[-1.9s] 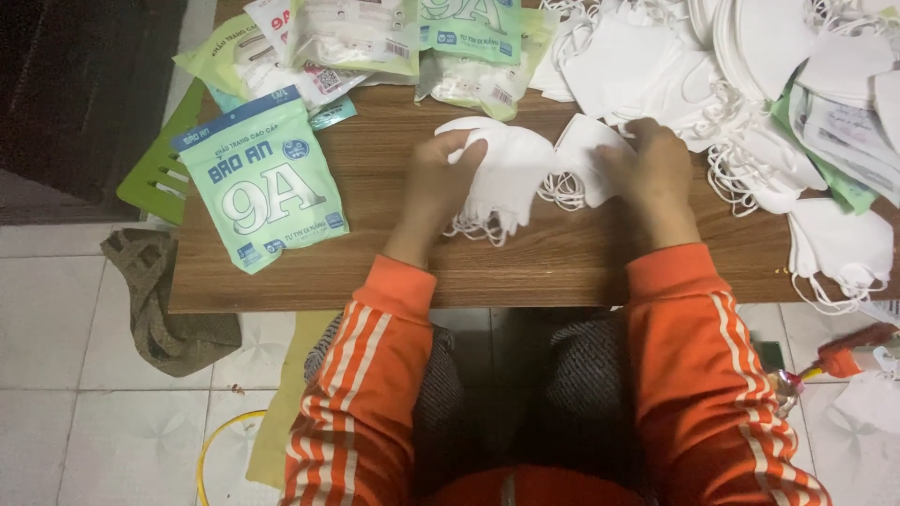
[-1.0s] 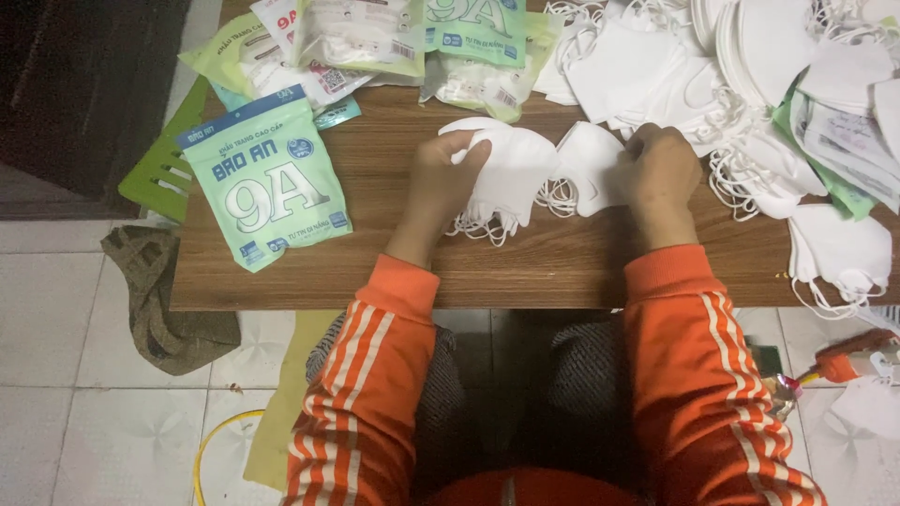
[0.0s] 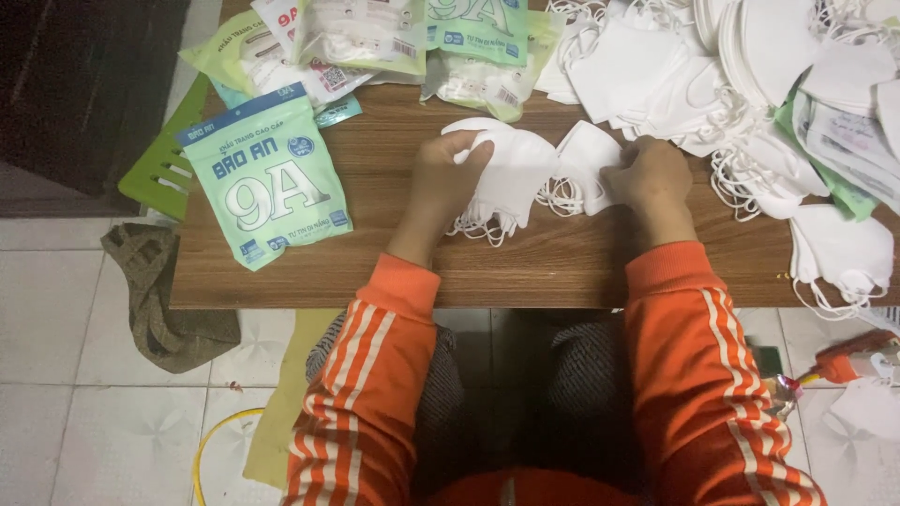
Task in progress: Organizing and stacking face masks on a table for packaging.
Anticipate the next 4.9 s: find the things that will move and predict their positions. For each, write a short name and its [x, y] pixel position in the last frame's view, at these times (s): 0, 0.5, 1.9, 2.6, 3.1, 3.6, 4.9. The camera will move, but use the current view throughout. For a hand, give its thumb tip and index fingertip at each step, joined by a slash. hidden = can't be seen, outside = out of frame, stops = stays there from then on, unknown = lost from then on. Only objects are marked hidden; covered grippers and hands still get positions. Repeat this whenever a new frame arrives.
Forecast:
stack of white face masks: [506, 171] [495, 166] [509, 134] [521, 149] [504, 183] [527, 179] [422, 99]
white folded face mask: [591, 163] [601, 127] hidden hidden hidden hidden hidden
white folded face mask: hidden hidden [587, 150] [605, 143] [580, 172] [546, 182] hidden
left hand: [485, 138]/[488, 134] [473, 135]/[478, 129] [485, 102]/[484, 95] [500, 119]/[492, 118] [494, 150]/[497, 135] [500, 150]/[502, 140] [385, 106]/[387, 93]
right hand: [610, 173]/[627, 159] [627, 122]/[647, 109] [597, 160]/[628, 136] [621, 149]/[634, 120] [603, 158]/[607, 150] [560, 172]/[566, 167] [561, 158]/[563, 143]

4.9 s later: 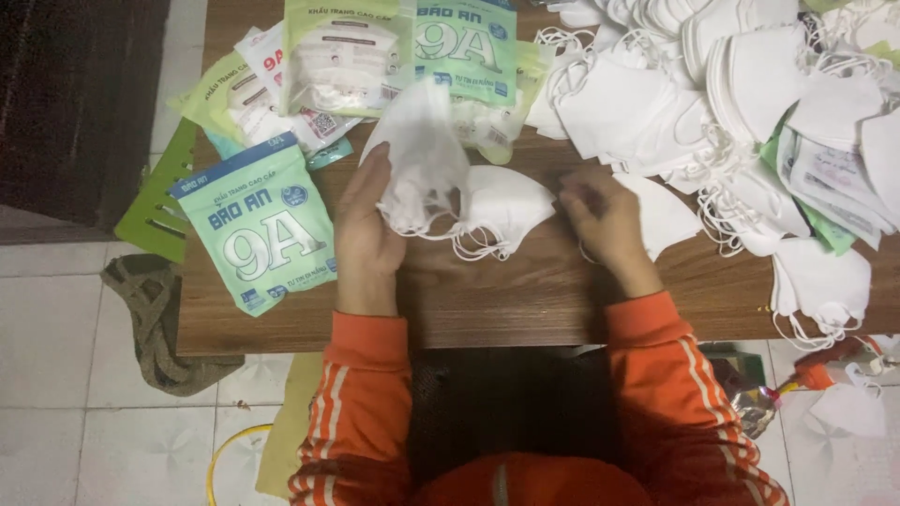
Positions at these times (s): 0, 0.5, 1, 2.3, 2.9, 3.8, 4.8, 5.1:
stack of white face masks: [419, 152] [441, 180] [447, 191] [497, 203] [483, 200] [447, 186] [497, 218] [472, 203]
small bunch of white face masks: [506, 207] [513, 202] [557, 180] [527, 180] hidden hidden hidden hidden
left hand: [382, 164]/[383, 146] [430, 193]/[427, 159] [441, 187]/[438, 178] [457, 190]/[459, 191] [442, 187]/[441, 185] [420, 180]/[422, 177] [460, 194]/[470, 199] [439, 186]/[444, 188]
right hand: [561, 196]/[563, 182] [540, 211]/[555, 195] [601, 170]/[601, 162] [576, 170]/[569, 162] [546, 179]/[542, 176] [575, 199]/[590, 187] [524, 207]/[532, 200] [577, 175]/[590, 176]

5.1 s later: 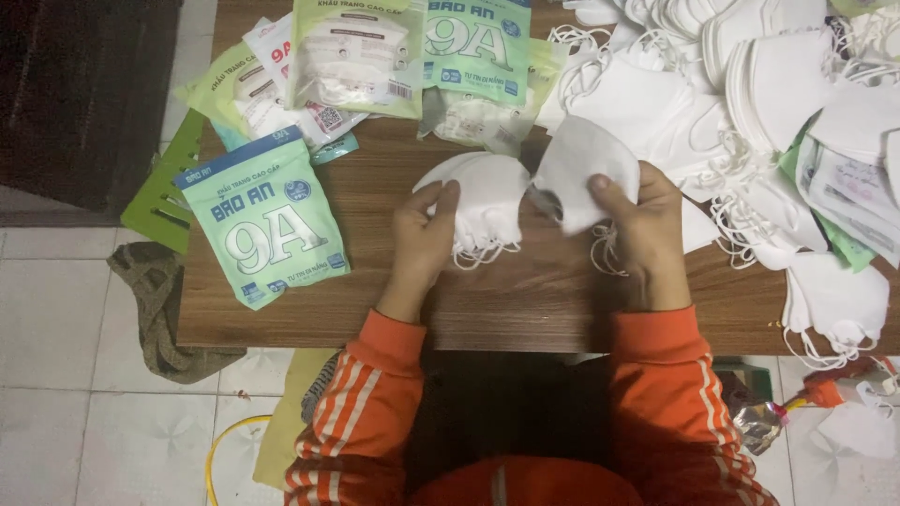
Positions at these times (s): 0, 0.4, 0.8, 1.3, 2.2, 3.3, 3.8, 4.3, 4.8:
stack of white face masks: [481, 201] [504, 229] [492, 211] [496, 225] [495, 246] [499, 211] stops
left hand: [448, 183]/[453, 185] [493, 205]/[486, 201] [461, 192]/[442, 169] [451, 171]/[463, 182] [421, 151]/[470, 173] [464, 187]/[483, 188] stops
right hand: [592, 176]/[605, 177] [528, 216]/[542, 209] [548, 224]/[546, 150] [520, 235]/[522, 218] [515, 250]/[515, 223] [557, 204]/[556, 162] [540, 209]/[542, 195] [532, 204]/[549, 147] [563, 196]/[542, 183]

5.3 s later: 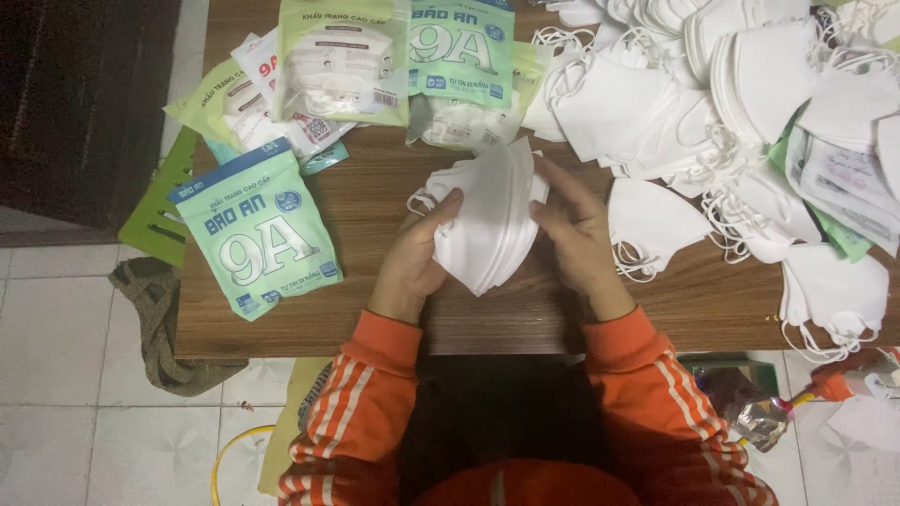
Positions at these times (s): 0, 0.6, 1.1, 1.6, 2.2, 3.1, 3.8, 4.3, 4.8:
stack of white face masks: [487, 216] [491, 220] [487, 218] [488, 218] [488, 217] [489, 215] [490, 215] [485, 235] [501, 214]
left hand: [456, 190]/[474, 191] [462, 196]/[476, 194] [459, 194]/[475, 195] [460, 195]/[476, 195] [461, 191]/[481, 195] [457, 196]/[477, 194] [455, 198]/[476, 197] [479, 231]/[468, 229] [502, 268]/[475, 189]
right hand: [532, 205]/[539, 162] [531, 194]/[545, 152] [531, 204]/[529, 180] [539, 199]/[529, 183] [521, 207]/[529, 169] [520, 209]/[522, 176] [517, 214]/[521, 181] [490, 254]/[514, 177] [523, 218]/[528, 184]

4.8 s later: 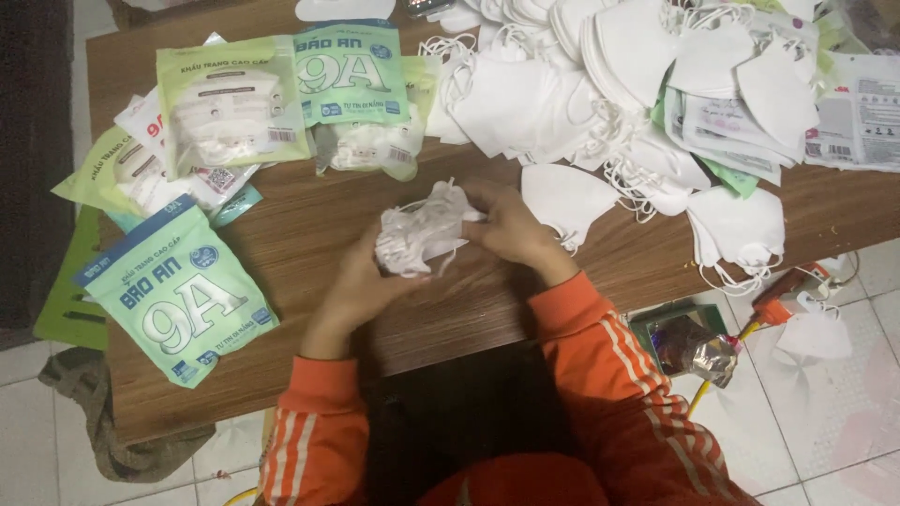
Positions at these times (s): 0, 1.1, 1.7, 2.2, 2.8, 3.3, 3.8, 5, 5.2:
stack of white face masks: [425, 232] [422, 222] [350, 198] [328, 206] [273, 199] [304, 188] [434, 201] [492, 162] [491, 161]
white 9A MASK bag with red lettering: [855, 112] [855, 112] [855, 112] [874, 83] [770, 55] [357, 289] [331, 278] [327, 286] [312, 279]
left hand: [435, 283]/[395, 213] [428, 241]/[405, 218] [358, 227]/[331, 208] [338, 237]/[309, 217] [295, 214]/[258, 213] [317, 229]/[299, 206] [378, 258]/[350, 239] [433, 257]/[385, 217] [394, 254]/[377, 223]
right hand: [446, 230]/[445, 198] [441, 234]/[440, 194] [814, 149]/[821, 133] [797, 154]/[796, 143] [751, 81]/[748, 48] [452, 273]/[443, 259] [446, 200]/[455, 175] [516, 162]/[512, 156] [516, 163]/[511, 156]

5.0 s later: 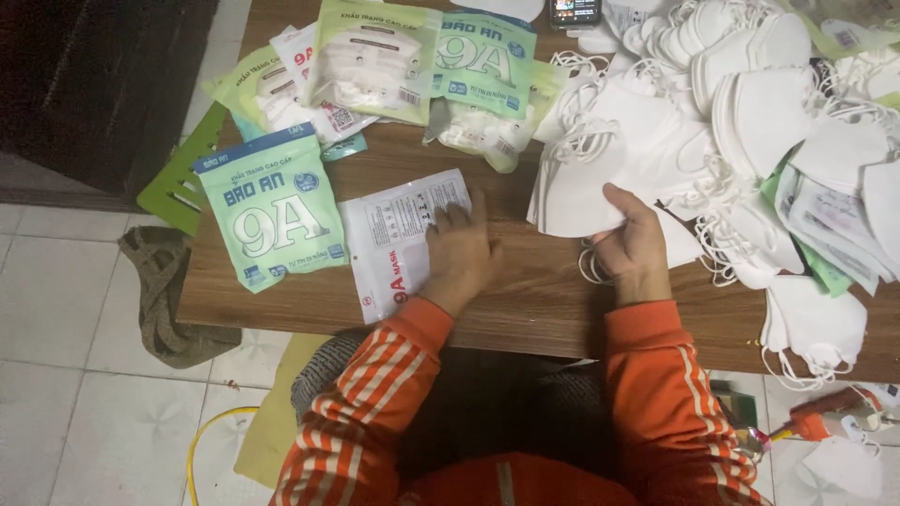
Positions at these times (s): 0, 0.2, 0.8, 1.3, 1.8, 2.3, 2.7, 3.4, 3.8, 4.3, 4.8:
stack of white face masks: [588, 183] [587, 181] [632, 169] [621, 176] [609, 179] [613, 179] [607, 202] [546, 281] [516, 298] [512, 251] [521, 241]
white 9A MASK bag with red lettering: [408, 242] [398, 231] [472, 240] [463, 236] [468, 234] [468, 227] [469, 226] [451, 219] [457, 208] [446, 213] [430, 211]
left hand: [506, 251]/[475, 199] [471, 236]/[467, 202] [422, 192]/[425, 176] [520, 254]/[498, 218] [517, 253]/[509, 229] [513, 253]/[508, 225] [510, 255]/[507, 228] [488, 225]/[484, 218] [485, 232]/[487, 223] [495, 220]/[492, 212] [506, 233]/[506, 223]
right hand: [612, 189]/[607, 183] [612, 190]/[606, 183] [650, 181]/[640, 163] [641, 183]/[629, 160] [630, 186]/[619, 160] [636, 186]/[622, 157] [637, 212]/[627, 171] [551, 271]/[543, 244] [522, 276]/[515, 258] [515, 235]/[528, 219] [503, 226]/[512, 217]

